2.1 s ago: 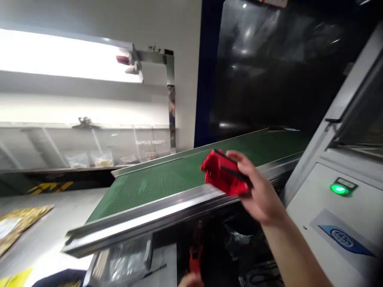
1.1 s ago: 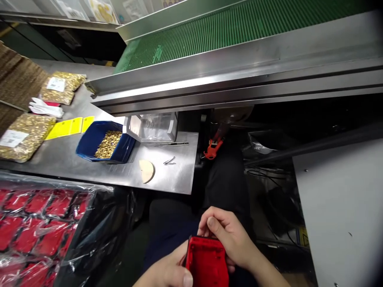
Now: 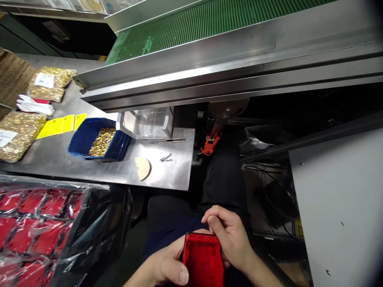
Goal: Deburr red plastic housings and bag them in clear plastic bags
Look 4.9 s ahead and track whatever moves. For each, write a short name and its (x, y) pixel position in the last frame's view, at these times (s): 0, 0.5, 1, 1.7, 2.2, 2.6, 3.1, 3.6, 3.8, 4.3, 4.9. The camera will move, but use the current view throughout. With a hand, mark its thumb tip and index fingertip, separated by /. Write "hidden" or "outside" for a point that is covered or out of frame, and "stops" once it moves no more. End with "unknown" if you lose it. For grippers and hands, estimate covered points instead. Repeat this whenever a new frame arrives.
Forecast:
left hand: (187, 286)/(221, 242) (185, 284)/(218, 242) (182, 283)/(214, 233) (183, 280)/(213, 240) (183, 284)/(212, 245) (182, 284)/(213, 244) (182, 276)/(215, 241) (182, 275)/(215, 230) (182, 274)/(217, 246) (182, 279)/(216, 241) (182, 280)/(217, 249)
right hand: (208, 217)/(203, 226) (208, 215)/(201, 223) (205, 216)/(199, 223) (206, 214)/(199, 224) (206, 214)/(197, 223) (206, 216)/(197, 224) (210, 208)/(206, 214) (213, 214)/(205, 219) (224, 207)/(216, 211) (212, 217)/(205, 223) (224, 211)/(216, 213)

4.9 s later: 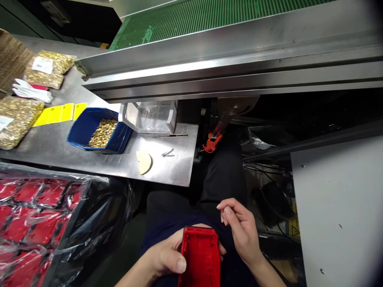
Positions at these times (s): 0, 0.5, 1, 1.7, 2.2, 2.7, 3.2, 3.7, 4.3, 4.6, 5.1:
red and black plastic housing: (200, 257) (201, 258) (206, 259) (193, 250) (168, 265) (170, 263) (173, 261) (177, 261) (185, 257) (178, 254) (177, 258)
small metal nail clipper: (168, 153) (168, 153) (168, 153) (168, 153) (165, 156) (179, 179) (177, 237) (177, 239) (191, 213) (187, 180) (176, 226)
left hand: (186, 276)/(219, 246) (186, 276)/(219, 246) (192, 278)/(225, 248) (180, 252)/(207, 224) (151, 253)/(183, 238) (156, 255)/(183, 219) (172, 274)/(187, 220) (180, 276)/(191, 219) (178, 257)/(190, 217) (165, 242)/(188, 217) (171, 245)/(190, 230)
right hand: (226, 208)/(217, 210) (225, 209)/(217, 210) (212, 214)/(199, 216) (205, 190)/(203, 189) (168, 157)/(165, 155) (180, 183)/(181, 182) (185, 247)/(177, 237) (185, 248)/(177, 238) (195, 215)/(191, 208) (189, 182)/(187, 178) (186, 232)/(178, 228)

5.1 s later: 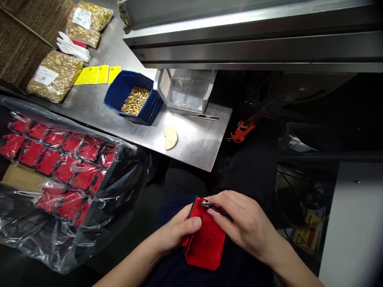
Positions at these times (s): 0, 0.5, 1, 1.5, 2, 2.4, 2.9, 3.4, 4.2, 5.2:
red and black plastic housing: (205, 235) (205, 238) (205, 237) (200, 234) (191, 230) (190, 204) (203, 188) (207, 200) (177, 209) (182, 204)
small metal nail clipper: (208, 206) (205, 207) (223, 187) (210, 164) (199, 145) stops
beige half-round scraper: (171, 137) (171, 137) (171, 137) (171, 137) (171, 137) (171, 137) (171, 137) (171, 137) (165, 138) (187, 208)
left hand: (202, 222)/(216, 212) (205, 225)/(217, 217) (203, 224)/(216, 200) (193, 220)/(216, 204) (179, 200)/(215, 203) (181, 183)/(201, 191) (182, 181)/(200, 183) (186, 189)/(200, 178) (166, 190)/(180, 183) (179, 184)/(189, 183)
right hand: (215, 213)/(206, 207) (213, 211)/(204, 210) (226, 191)/(223, 188) (209, 168)/(211, 166) (196, 149)/(200, 146) (206, 197)/(200, 192) (221, 179)/(215, 189) (221, 183)/(214, 187) (162, 139)/(170, 131) (193, 211)/(197, 210)

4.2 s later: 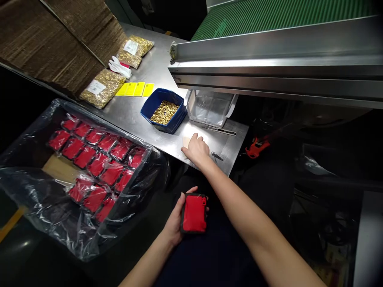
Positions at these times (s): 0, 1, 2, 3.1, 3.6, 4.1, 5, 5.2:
red and black plastic housing: (194, 213) (198, 210) (201, 209) (200, 207) (200, 206) (202, 206) (200, 209) (199, 209)
beige half-round scraper: (186, 145) (202, 214) (209, 214) (209, 210) (205, 205) (205, 212) (212, 202) (212, 188)
left hand: (186, 193)/(197, 189) (196, 190)/(204, 190) (196, 184)/(206, 190) (197, 182)/(207, 191) (197, 182)/(207, 191) (199, 182)/(208, 191) (202, 186)/(209, 196) (200, 184)/(209, 196)
right hand: (184, 146)/(191, 139) (209, 218)/(212, 218) (210, 214)/(211, 214) (209, 213)/(211, 214) (208, 212)/(211, 212) (206, 215)/(211, 217) (212, 203)/(217, 204) (215, 195)/(220, 196)

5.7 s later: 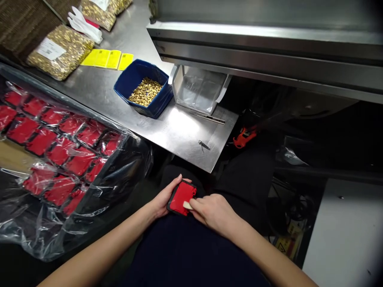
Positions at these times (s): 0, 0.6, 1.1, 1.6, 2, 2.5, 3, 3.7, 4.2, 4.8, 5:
red and black plastic housing: (182, 199) (170, 195) (159, 189) (163, 191) (164, 191) (172, 186) (175, 190) (191, 163) (186, 151) (185, 146) (185, 146)
beige half-round scraper: (188, 206) (167, 130) stops
orange air blow gun: (243, 139) (243, 139) (240, 145) (190, 200) (203, 196) (206, 183) (239, 155) (239, 139) (242, 137) stops
left hand: (182, 175)/(191, 182) (163, 179)/(176, 176) (156, 174)/(162, 170) (166, 182)/(165, 172) (167, 190)/(166, 172) (174, 197)/(179, 167) (172, 178)/(176, 171) (187, 154)/(190, 149) (182, 140)/(182, 132) (178, 136)/(179, 130) (176, 133)/(176, 126)
right hand: (190, 209)/(195, 211) (225, 134)/(221, 135) (247, 144)/(238, 139) (194, 205)/(202, 201) (200, 206)/(218, 203) (202, 198)/(220, 191) (247, 154)/(241, 147) (251, 143)/(244, 130) (200, 114)/(194, 112) (187, 87)/(187, 90) (183, 86)/(181, 90)

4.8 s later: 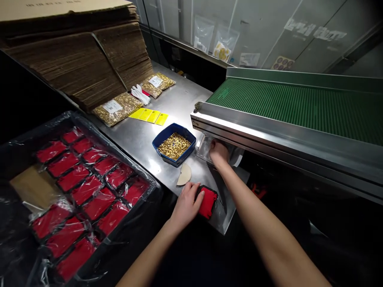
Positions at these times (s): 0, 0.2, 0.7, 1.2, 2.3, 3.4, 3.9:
small clear plastic bag: hidden (207, 151) (225, 189) (254, 230) (245, 241) (215, 248) (176, 231)
left hand: (205, 192)/(204, 183) (204, 189)/(203, 181) (223, 182)/(220, 182) (248, 220)/(239, 222) (241, 234)/(241, 225) (204, 246)/(194, 248) (173, 235)/(163, 238)
right hand: (212, 145)/(211, 146) (211, 146)/(208, 147) (235, 181)/(231, 183) (261, 227)/(267, 239) (254, 229)/(258, 234) (232, 256)/(230, 242) (208, 210)/(200, 211)

